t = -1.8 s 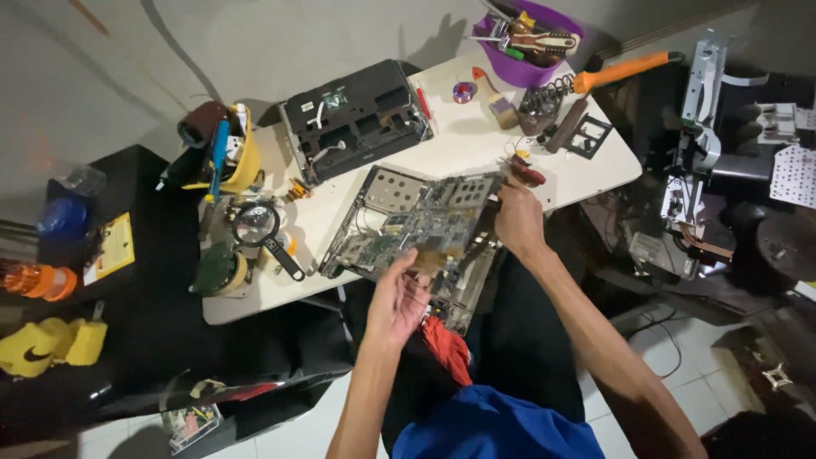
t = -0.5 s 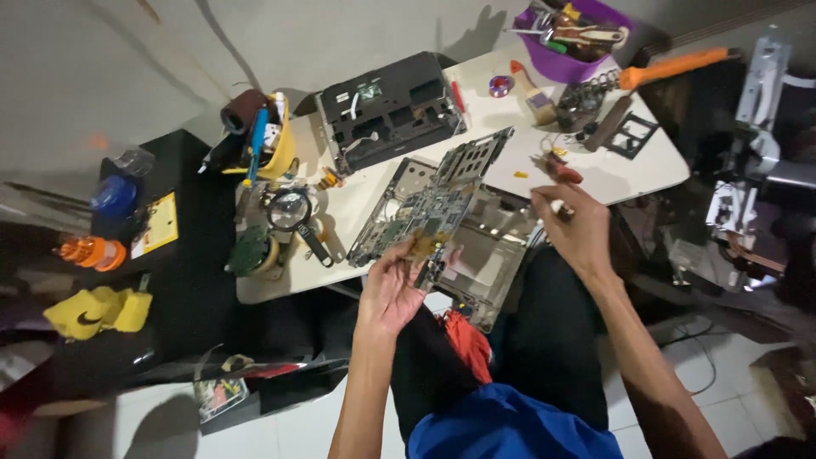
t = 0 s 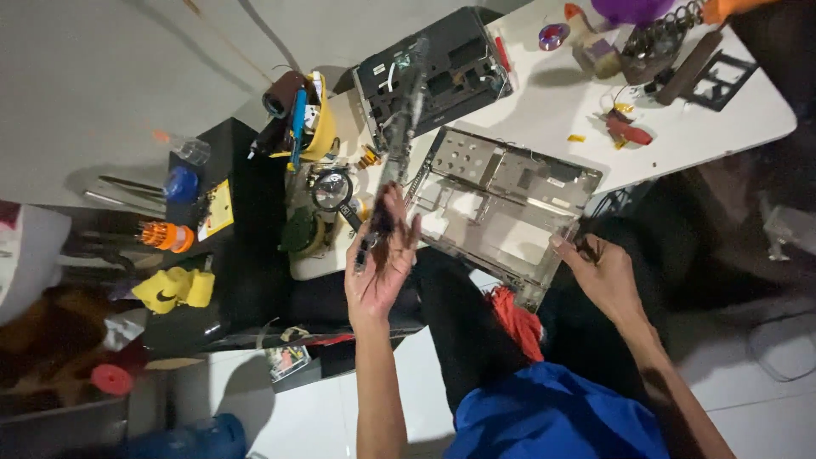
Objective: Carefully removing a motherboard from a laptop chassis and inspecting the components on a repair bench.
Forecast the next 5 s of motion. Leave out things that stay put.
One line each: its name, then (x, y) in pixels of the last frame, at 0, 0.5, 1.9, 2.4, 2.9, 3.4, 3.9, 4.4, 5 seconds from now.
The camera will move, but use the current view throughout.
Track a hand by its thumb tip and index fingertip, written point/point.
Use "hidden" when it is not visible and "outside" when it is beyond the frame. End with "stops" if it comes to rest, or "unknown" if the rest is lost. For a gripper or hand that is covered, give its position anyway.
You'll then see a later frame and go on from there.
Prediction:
blue laptop motherboard: (396, 159) (363, 150) (499, 277) (411, 278) (385, 272) (402, 273) (408, 275) (380, 277) (412, 297)
silver laptop bottom chassis: (501, 210) (498, 216) (481, 189) (513, 210) (535, 217) (536, 213) (532, 211) (543, 217) (521, 240)
screwdriver with yellowish handle: hidden hidden hidden (611, 254) (634, 247) (656, 239) (657, 244) (670, 273) (645, 278)
left hand: (371, 223)/(383, 191) (372, 221)/(382, 192) (496, 316)/(485, 315) (419, 323)/(406, 301) (394, 309)/(380, 292) (408, 314)/(386, 293) (415, 316)/(394, 292) (391, 319)/(388, 318) (425, 346)/(392, 305)
right hand: (563, 247)/(573, 260) (554, 245)/(568, 264) (572, 260)/(568, 256) (564, 251)/(573, 262) (606, 251)/(603, 272) (617, 231)/(614, 238) (618, 233)/(608, 220) (638, 249)/(627, 235) (610, 260)/(594, 247)

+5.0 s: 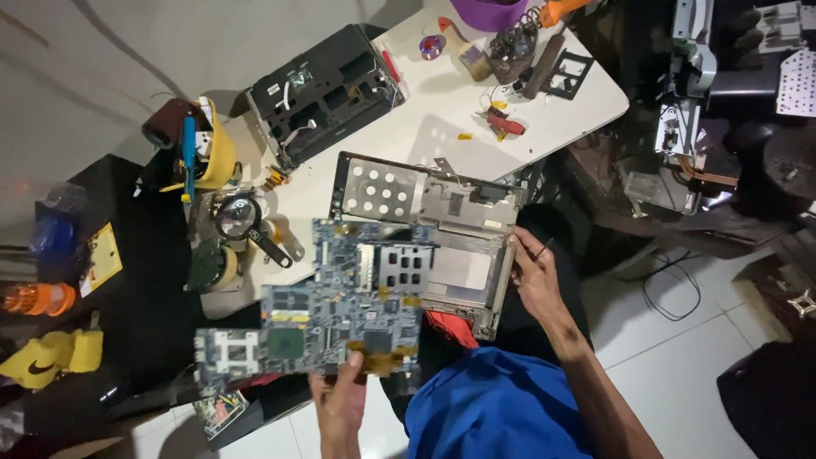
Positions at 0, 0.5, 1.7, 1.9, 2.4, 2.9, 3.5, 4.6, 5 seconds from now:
blue laptop motherboard: (339, 310) (357, 263) (393, 262) (393, 261) (392, 260) (392, 261) (395, 264) (249, 331) (247, 318)
silver laptop bottom chassis: (436, 236) (436, 238) (405, 225) (405, 224) (405, 225) (405, 226) (408, 226) (419, 237) (437, 233)
screwdriver with yellowish handle: (542, 250) (522, 235) hidden hidden hidden hidden (518, 220) (535, 235) (553, 239)
left hand: (357, 356)/(320, 322) (373, 301)/(343, 274) (403, 302)/(373, 308) (406, 301)/(384, 293) (411, 288)/(386, 295) (410, 287)/(391, 280) (408, 300)/(385, 288) (276, 379)/(273, 370) (278, 347)/(274, 341)
right hand: (511, 240)/(498, 230) (495, 228)/(482, 222) (486, 192)/(482, 182) (483, 190)/(485, 186) (482, 198)/(487, 183) (479, 204)/(482, 189) (489, 214)/(480, 217) (505, 224)/(498, 224) (522, 228)/(511, 226)

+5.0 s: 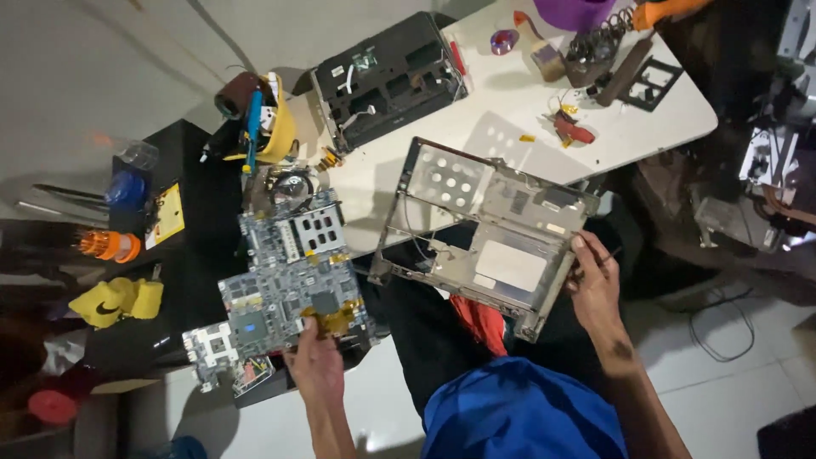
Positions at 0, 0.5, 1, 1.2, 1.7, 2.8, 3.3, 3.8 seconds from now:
blue laptop motherboard: (287, 291) (330, 240) (384, 208) (405, 204) (423, 205) (418, 230) (406, 239) (412, 237)
silver laptop bottom chassis: (482, 233) (552, 224) (634, 211) (682, 204) outside outside outside outside
screwdriver with yellowish handle: (608, 256) (672, 270) (740, 285) (779, 301) hidden hidden hidden hidden
left hand: (313, 323)/(309, 317) (355, 269)/(341, 279) (407, 238)/(386, 217) (425, 229)/(417, 225) (442, 226)/(420, 220) (435, 248)/(410, 230) (421, 261)/(404, 261) (425, 262)/(413, 271)
right hand: (575, 240)/(563, 237) (641, 242)/(632, 237) (718, 254)/(712, 247) (758, 266)/(757, 257) outside outside outside outside

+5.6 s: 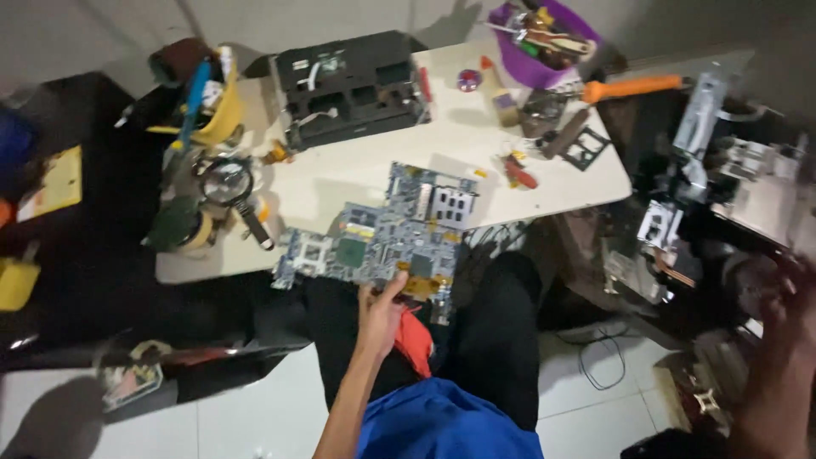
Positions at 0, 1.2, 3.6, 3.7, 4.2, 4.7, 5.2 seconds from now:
blue laptop motherboard: (390, 242) (351, 271) (389, 270) (388, 269) (388, 285) (406, 285) (388, 294)
screwdriver with yellowish handle: hidden (544, 160) (560, 178) stops
left hand: (403, 277)/(392, 272) (366, 308)/(353, 297) (395, 312)/(387, 300) (391, 311)/(363, 303) (391, 323)/(390, 313) (381, 323)/(381, 305) (343, 308)/(358, 290)
right hand: (767, 288)/(772, 270) (554, 169)/(547, 161) (565, 386)/(534, 363) (534, 388)/(506, 364) (451, 314)/(451, 295) (459, 309)/(463, 304) (443, 314)/(448, 317)

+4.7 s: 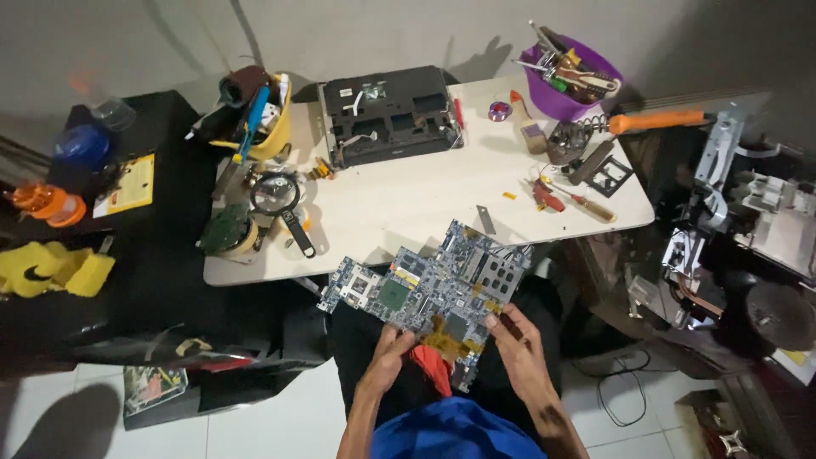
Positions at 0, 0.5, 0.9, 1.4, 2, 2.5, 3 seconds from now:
blue laptop motherboard: (436, 296) (419, 304) (423, 299) (424, 294) (419, 265) (419, 236) (421, 237)
left hand: (409, 333)/(408, 317) (373, 317)/(386, 301) (368, 313)/(370, 310) (356, 294)/(379, 269) (364, 251)/(398, 228) (369, 222)/(390, 212) (368, 226)/(383, 225)
right hand: (490, 319)/(493, 315) (473, 323)/(478, 326) (475, 325)/(465, 301) (485, 331)/(477, 324) (547, 299)/(541, 300) (579, 42)/(582, 46) (538, 18)/(555, 39)

